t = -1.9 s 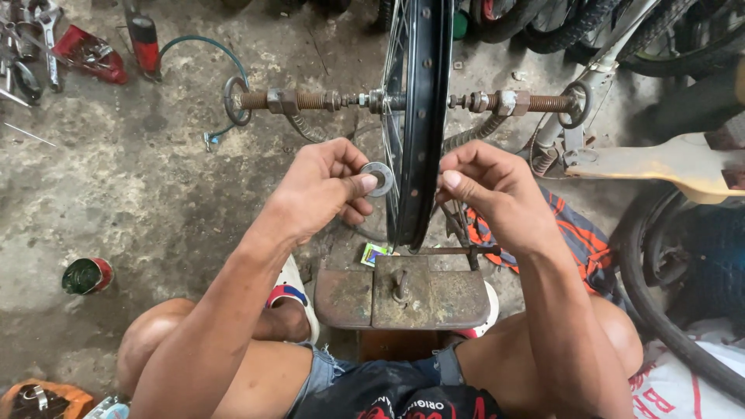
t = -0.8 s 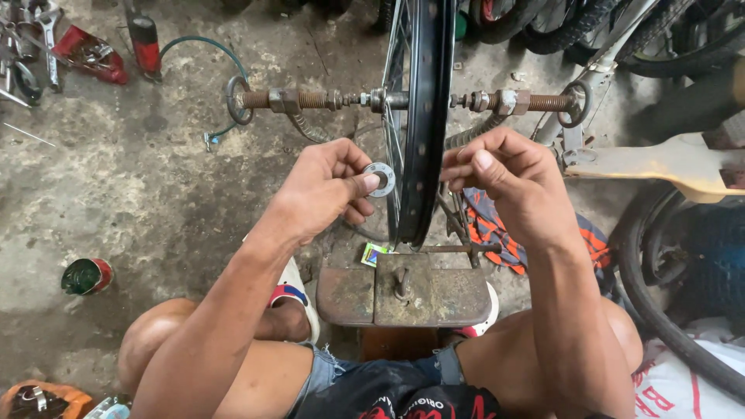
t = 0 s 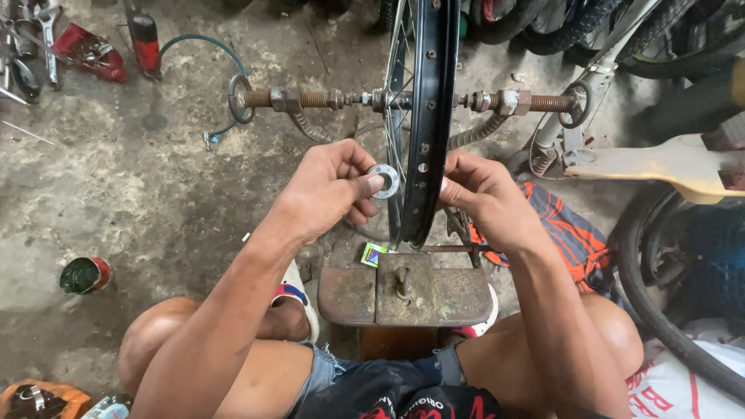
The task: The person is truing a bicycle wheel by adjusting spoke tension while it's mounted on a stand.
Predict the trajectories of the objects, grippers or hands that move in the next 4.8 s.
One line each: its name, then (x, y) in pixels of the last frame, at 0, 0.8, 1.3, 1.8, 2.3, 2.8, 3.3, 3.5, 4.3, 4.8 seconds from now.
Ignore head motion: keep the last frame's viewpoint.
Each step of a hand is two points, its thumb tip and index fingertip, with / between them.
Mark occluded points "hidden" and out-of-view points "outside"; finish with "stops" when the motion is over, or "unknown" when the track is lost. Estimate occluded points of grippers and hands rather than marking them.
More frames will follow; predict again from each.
round silver spoke wrench: (383, 180) (397, 215) stops
left hand: (380, 179)/(375, 178) (397, 216)/(390, 216) (397, 218)/(397, 217) (404, 224)/(414, 226) (401, 217)/(406, 217) (402, 220)/(400, 221) (405, 225)/(401, 224) (410, 227)/(400, 225) (415, 219)/(394, 227) (416, 219)/(389, 222)
right hand: (435, 183)/(432, 182) (419, 204)/(410, 203) (417, 208)/(408, 205) (417, 207)/(410, 206) (418, 213)/(413, 211) (414, 213)/(409, 210) (419, 220)/(406, 190) (426, 221)/(411, 191) (427, 224)/(411, 188) (418, 217)/(406, 186)

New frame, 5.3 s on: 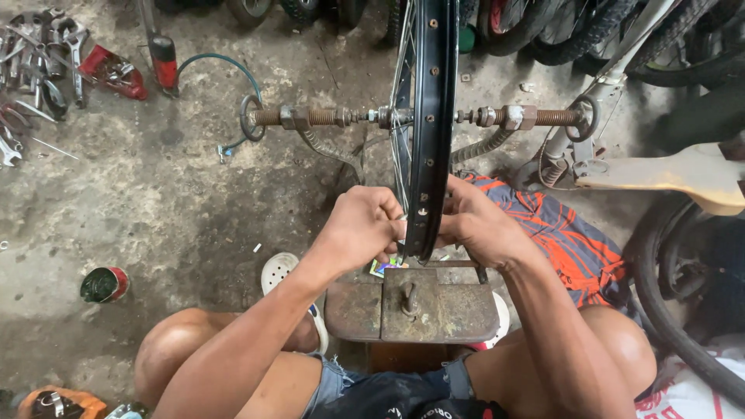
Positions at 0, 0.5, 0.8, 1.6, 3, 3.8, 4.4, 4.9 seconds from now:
round silver spoke wrench: (402, 228) (404, 230) (406, 230) (406, 232) (407, 230) (405, 229) (394, 215) (396, 232)
left hand: (404, 227)/(398, 229) (398, 234)/(410, 229) (404, 238)/(421, 233) (409, 235)/(416, 232) (414, 233)/(408, 236) (412, 232)/(395, 236) (391, 205)/(382, 208) (396, 228)/(386, 227)
right hand: (425, 226)/(414, 195) (428, 227)/(416, 194) (429, 226)/(416, 198) (423, 226)/(415, 203) (413, 236)/(412, 211) (423, 231)/(412, 200) (427, 211)/(418, 187) (426, 205)/(416, 186)

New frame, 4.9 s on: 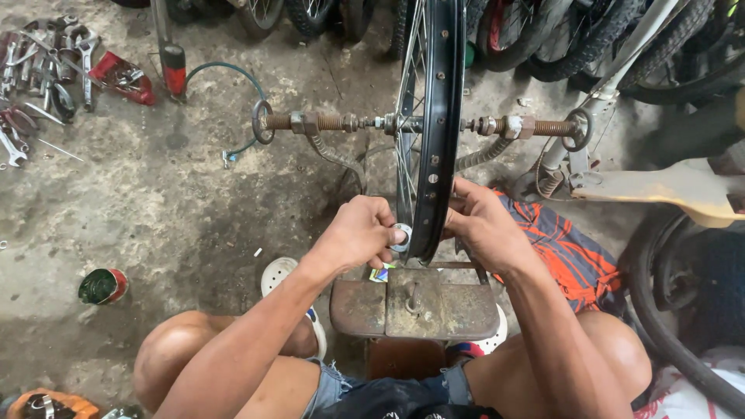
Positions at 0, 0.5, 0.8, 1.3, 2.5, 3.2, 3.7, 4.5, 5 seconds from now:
left hand: (400, 233)/(390, 232) (409, 230)/(402, 232) (404, 237)/(413, 240) (414, 233)/(413, 242) (415, 234)/(408, 241) (421, 239)/(404, 242) (412, 229)/(401, 234) (412, 238)/(415, 242) (409, 241)/(405, 245)
right hand: (429, 210)/(420, 193) (428, 214)/(422, 191) (427, 217)/(421, 193) (426, 218)/(421, 192) (422, 231)/(409, 207) (420, 232)/(408, 216) (419, 228)/(413, 226) (426, 231)/(413, 227) (426, 235)/(412, 227)

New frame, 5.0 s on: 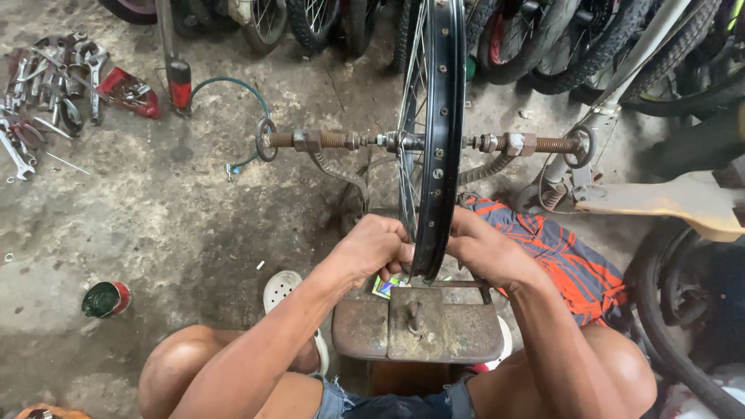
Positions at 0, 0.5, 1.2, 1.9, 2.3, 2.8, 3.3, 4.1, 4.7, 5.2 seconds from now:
round silver spoke wrench: (410, 250) (410, 247) (396, 212) (395, 207) (397, 228) (396, 235) (396, 238) (408, 244) (413, 246) (412, 249)
left hand: (412, 251)/(408, 255) (417, 251)/(402, 253) (396, 210)/(389, 209) (393, 205)/(387, 203) (400, 223)/(392, 225) (399, 230)/(389, 231) (399, 235)/(390, 236) (404, 244)/(411, 242) (420, 243)/(420, 248) (420, 250)/(422, 254)
right hand: (428, 245)/(414, 237) (425, 244)/(412, 235) (429, 239)/(414, 232) (441, 214)/(421, 208) (439, 221)/(422, 209) (438, 224)/(423, 211) (435, 230)/(425, 211) stops

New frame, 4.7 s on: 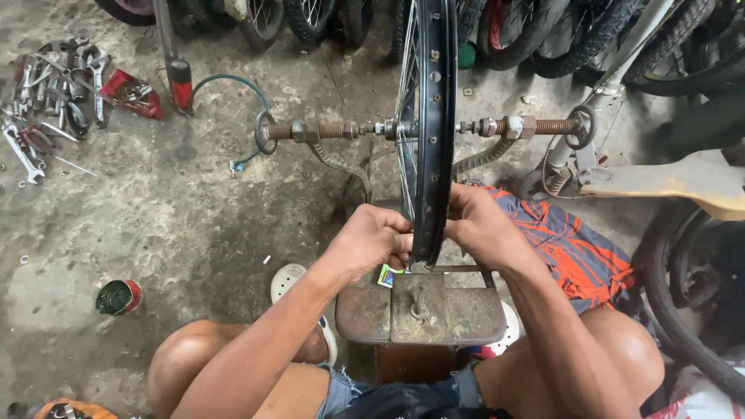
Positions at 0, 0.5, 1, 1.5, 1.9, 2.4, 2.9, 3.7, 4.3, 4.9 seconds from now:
left hand: (416, 237)/(416, 242) (416, 244)/(418, 248) (417, 244)/(412, 246) (416, 241)/(408, 245) (416, 243)/(395, 243) (417, 241)/(398, 242) (407, 238)/(397, 225) (394, 231)/(394, 224) (406, 244)/(405, 219) (409, 248)/(415, 242)
right hand: (426, 229)/(417, 210) (426, 228)/(417, 205) (425, 228)/(416, 205) (424, 227)/(415, 201) (429, 233)/(420, 225) (432, 246)/(423, 238) (437, 244)/(428, 240) (443, 244)/(430, 239) (416, 240)/(426, 228) (423, 245)/(434, 261)

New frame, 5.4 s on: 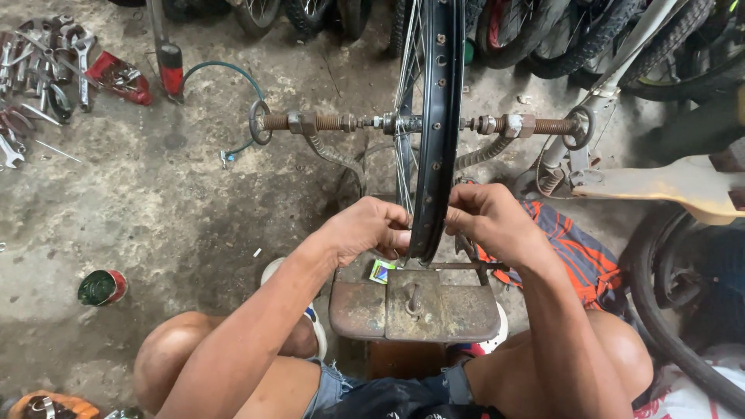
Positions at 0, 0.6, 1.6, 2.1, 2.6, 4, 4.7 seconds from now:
round silver spoke wrench: (406, 236) (404, 234) (403, 232) (404, 237) (407, 236) (391, 210) (394, 214)
left hand: (412, 241)/(416, 239) (412, 238)/(408, 238) (420, 236)/(389, 241) (413, 235)/(404, 237) (409, 227)/(412, 226) (383, 204)/(390, 202) (398, 219)/(382, 214)
right hand: (439, 217)/(436, 220) (438, 215)/(437, 217) (439, 216)/(437, 216) (436, 216)/(432, 214) (430, 221)/(424, 218) (437, 207)/(434, 206) (425, 222)/(416, 209)

